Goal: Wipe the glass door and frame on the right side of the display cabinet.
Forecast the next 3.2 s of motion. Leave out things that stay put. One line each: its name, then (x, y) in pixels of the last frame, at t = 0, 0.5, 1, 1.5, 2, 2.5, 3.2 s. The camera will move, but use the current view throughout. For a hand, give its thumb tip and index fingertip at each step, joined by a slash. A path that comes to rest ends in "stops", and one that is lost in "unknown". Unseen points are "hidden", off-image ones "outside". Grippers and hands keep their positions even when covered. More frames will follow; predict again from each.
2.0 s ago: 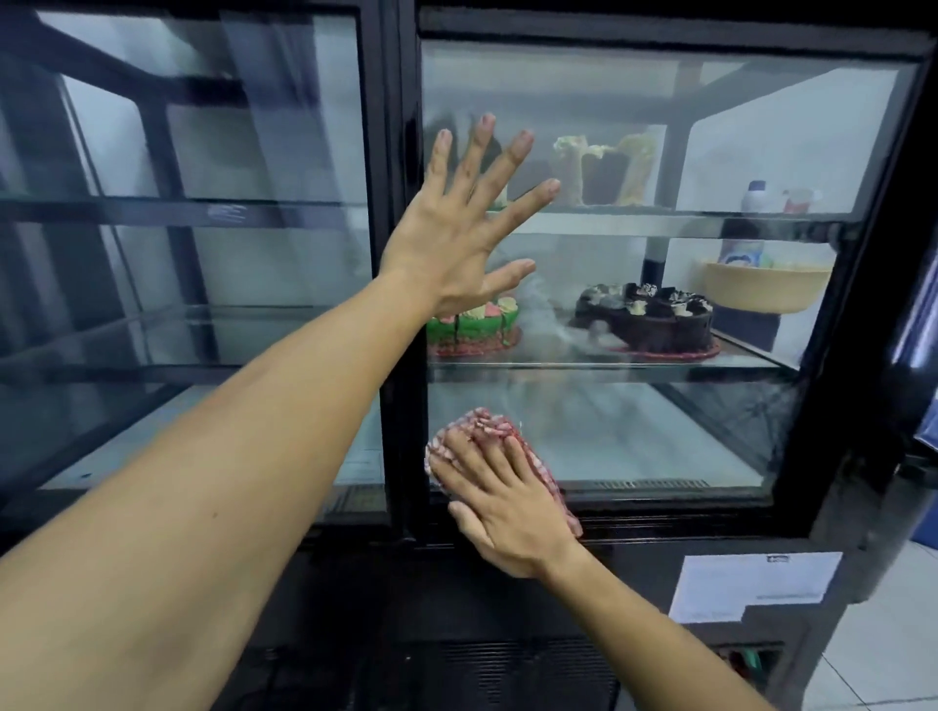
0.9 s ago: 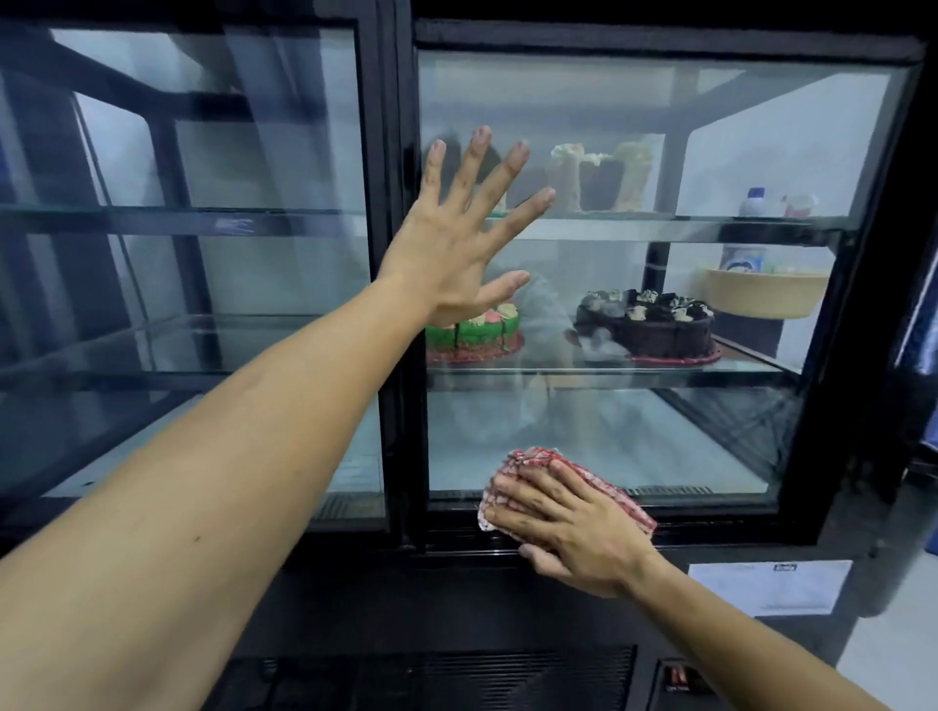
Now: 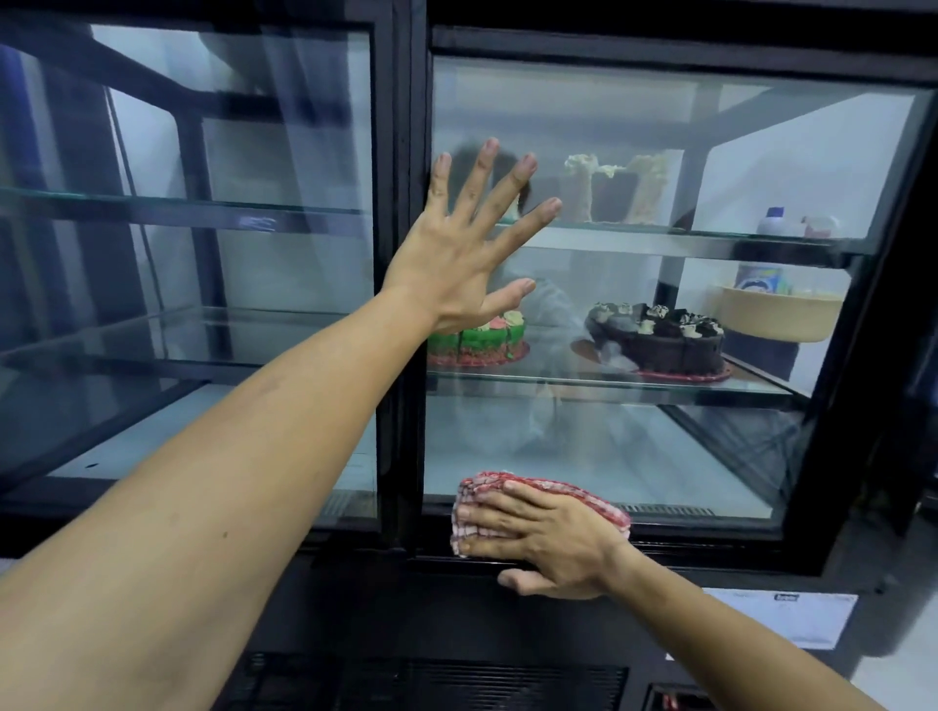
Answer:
red and white checkered cloth: (531, 513) (525, 511) (529, 509) (500, 505) (502, 501) (497, 517) (505, 513)
right hand: (502, 564)/(466, 524) (497, 554)/(461, 519) (502, 549)/(466, 517) (474, 538)/(439, 497) (481, 539)/(444, 496) (474, 557)/(434, 524) (480, 550)/(442, 521)

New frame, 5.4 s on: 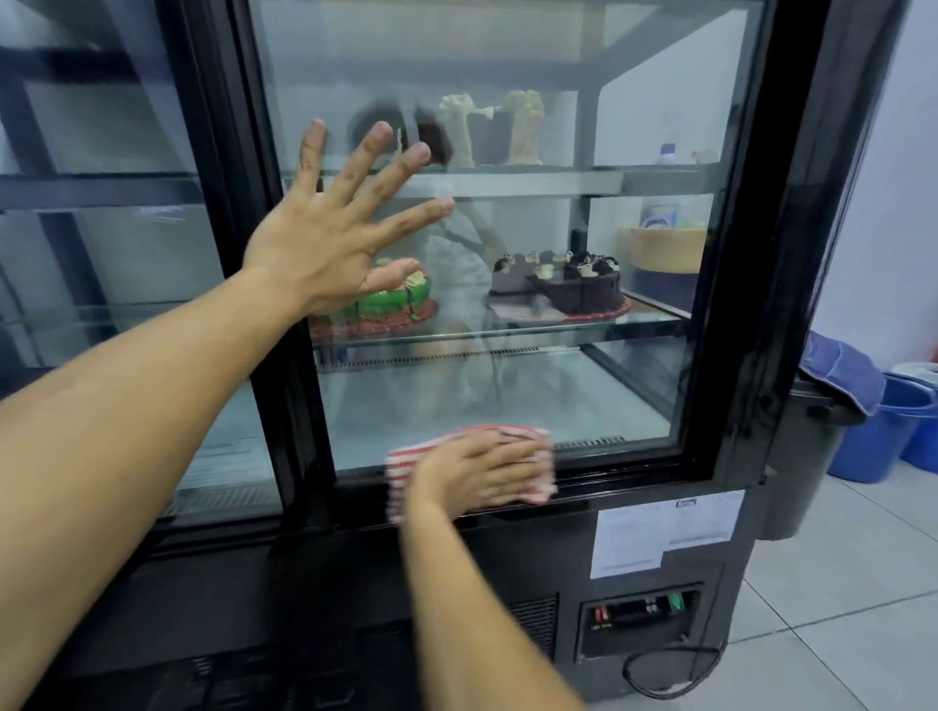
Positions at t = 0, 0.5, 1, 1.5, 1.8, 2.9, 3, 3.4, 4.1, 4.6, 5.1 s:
red and white checkered cloth: hidden hidden (642, 443) (674, 250) (723, 183) (687, 368) (675, 414) (728, 143) (487, 84) outside outside

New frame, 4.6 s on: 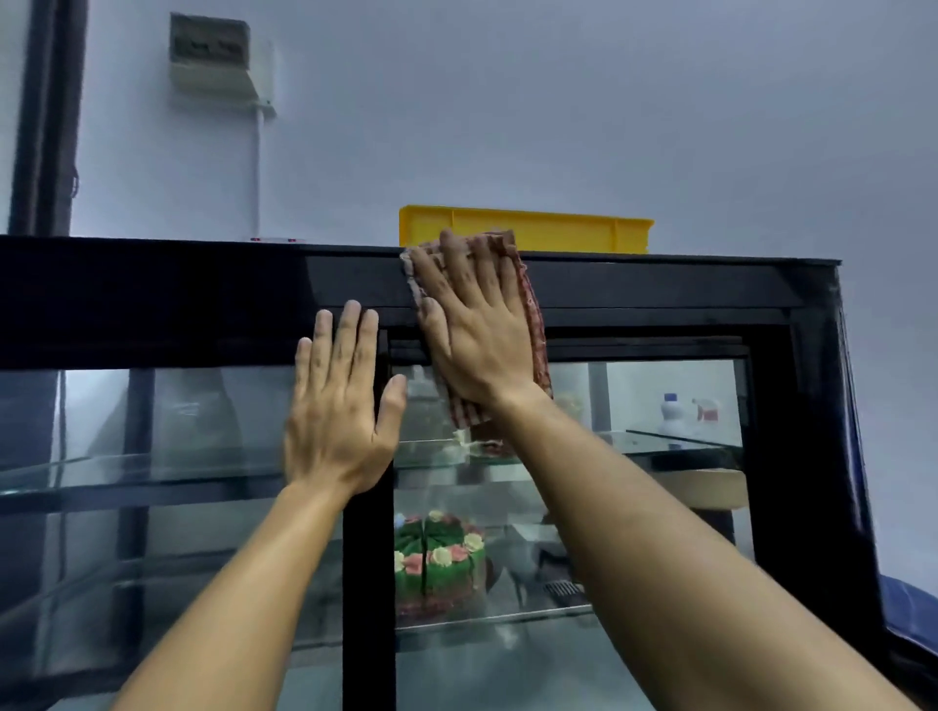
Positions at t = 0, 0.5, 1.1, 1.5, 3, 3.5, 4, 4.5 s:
red and white checkered cloth: (481, 325) (563, 335) (635, 333) (707, 335) (740, 317) (728, 324) (752, 330) (693, 322)
left hand: (392, 379)/(360, 316) (406, 317)/(386, 256) (486, 315)/(469, 252) (519, 304)/(511, 245) (545, 303)/(541, 253) (549, 305)/(542, 256) (548, 312)/(539, 259) (556, 314)/(539, 261)
right hand: (436, 297)/(431, 246) (520, 304)/(525, 252) (593, 293)/(615, 246) (668, 301)/(679, 253) (713, 286)/(726, 237) (700, 293)/(709, 244) (719, 296)/(730, 250) (650, 309)/(635, 265)

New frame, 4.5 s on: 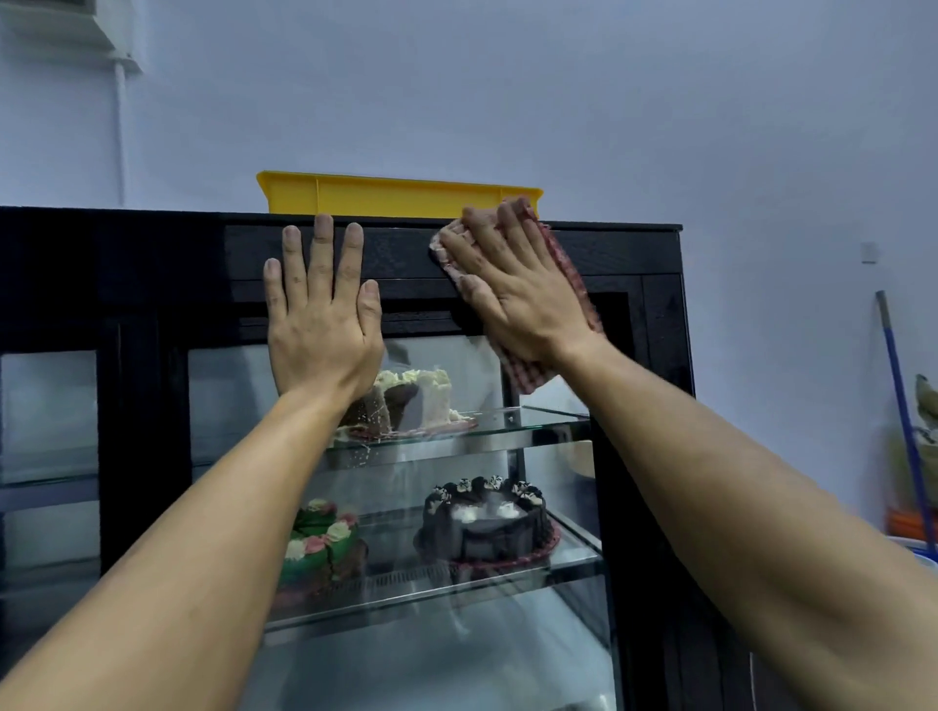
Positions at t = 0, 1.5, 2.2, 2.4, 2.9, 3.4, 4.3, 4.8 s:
red and white checkered cloth: (519, 290) (631, 305) (654, 308) (663, 348) (656, 383) (652, 298) (665, 384) (675, 668)
left hand: (363, 285)/(340, 226) (371, 292)/(343, 227) (443, 334)/(416, 262) (463, 359)/(463, 293) (475, 379)/(490, 324) (476, 382)/(491, 325) (498, 406)/(488, 332) (499, 403)/(491, 330)
right hand: (471, 277)/(458, 230) (588, 273)/(593, 231) (624, 273)/(637, 230) (639, 317)/(658, 273) (645, 340)/(668, 303) (621, 261)/(633, 217) (649, 344)/(662, 306) (670, 615)/(712, 582)

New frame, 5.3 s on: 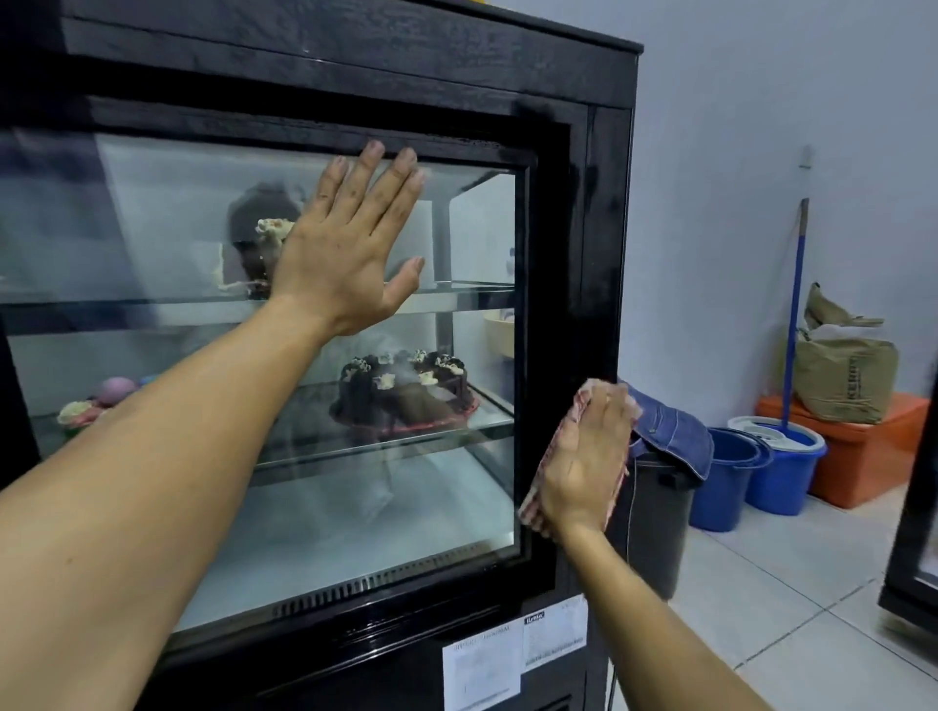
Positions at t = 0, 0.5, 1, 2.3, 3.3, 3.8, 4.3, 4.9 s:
red and white checkered cloth: (580, 457) (585, 458) (575, 440) (588, 509) (590, 534) (599, 493) (591, 580) (595, 393)
right hand: (579, 425)/(608, 389) (576, 424)/(608, 386) (582, 400)/(616, 373) (554, 488)/(575, 439) (554, 509)/(582, 461) (561, 475)/(586, 422) (559, 558)/(584, 512) (561, 370)/(588, 318)

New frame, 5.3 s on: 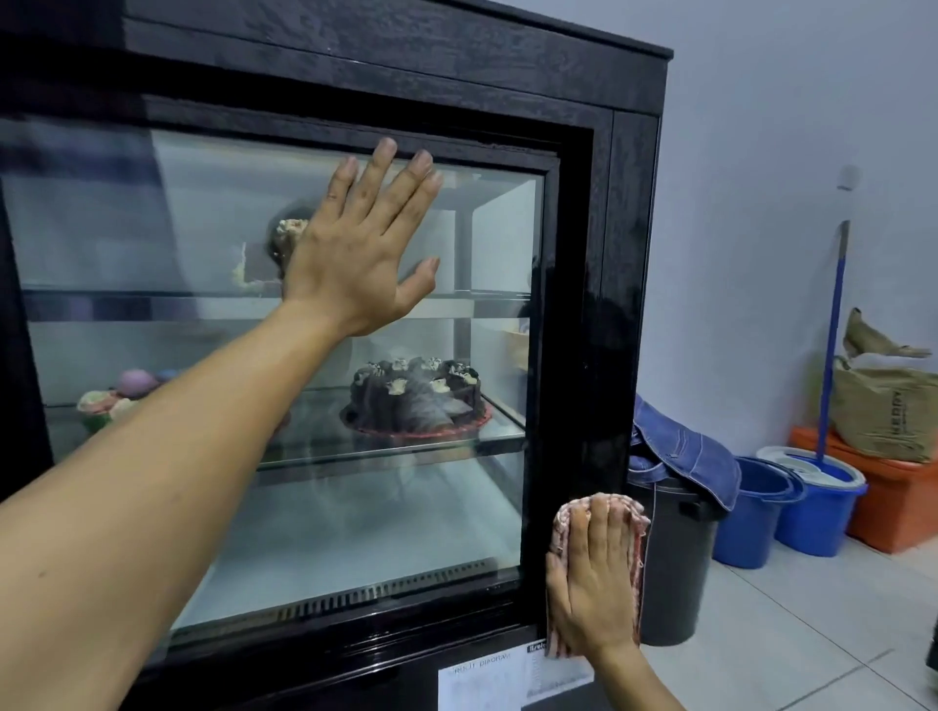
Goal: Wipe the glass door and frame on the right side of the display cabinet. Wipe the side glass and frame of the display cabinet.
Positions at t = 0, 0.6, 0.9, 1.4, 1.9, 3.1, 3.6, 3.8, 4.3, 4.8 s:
red and white checkered cloth: (598, 569) (612, 367) (617, 362) (506, 94) (616, 239) outside outside outside (448, 54) (418, 82)
left hand: (427, 253)/(423, 166) (429, 254)/(425, 167) (429, 256)/(424, 167) (430, 254)/(421, 167) (429, 258)/(421, 169) outside/(372, 4) outside outside (439, 61)/(441, 66) (372, 97)/(385, 111)
right hand: (557, 542)/(581, 489) (581, 339)/(610, 284) (577, 340)/(597, 283) (446, 38)/outside (585, 199)/(623, 143) outside outside outside (455, 16)/(432, 33) (416, 63)/(387, 84)

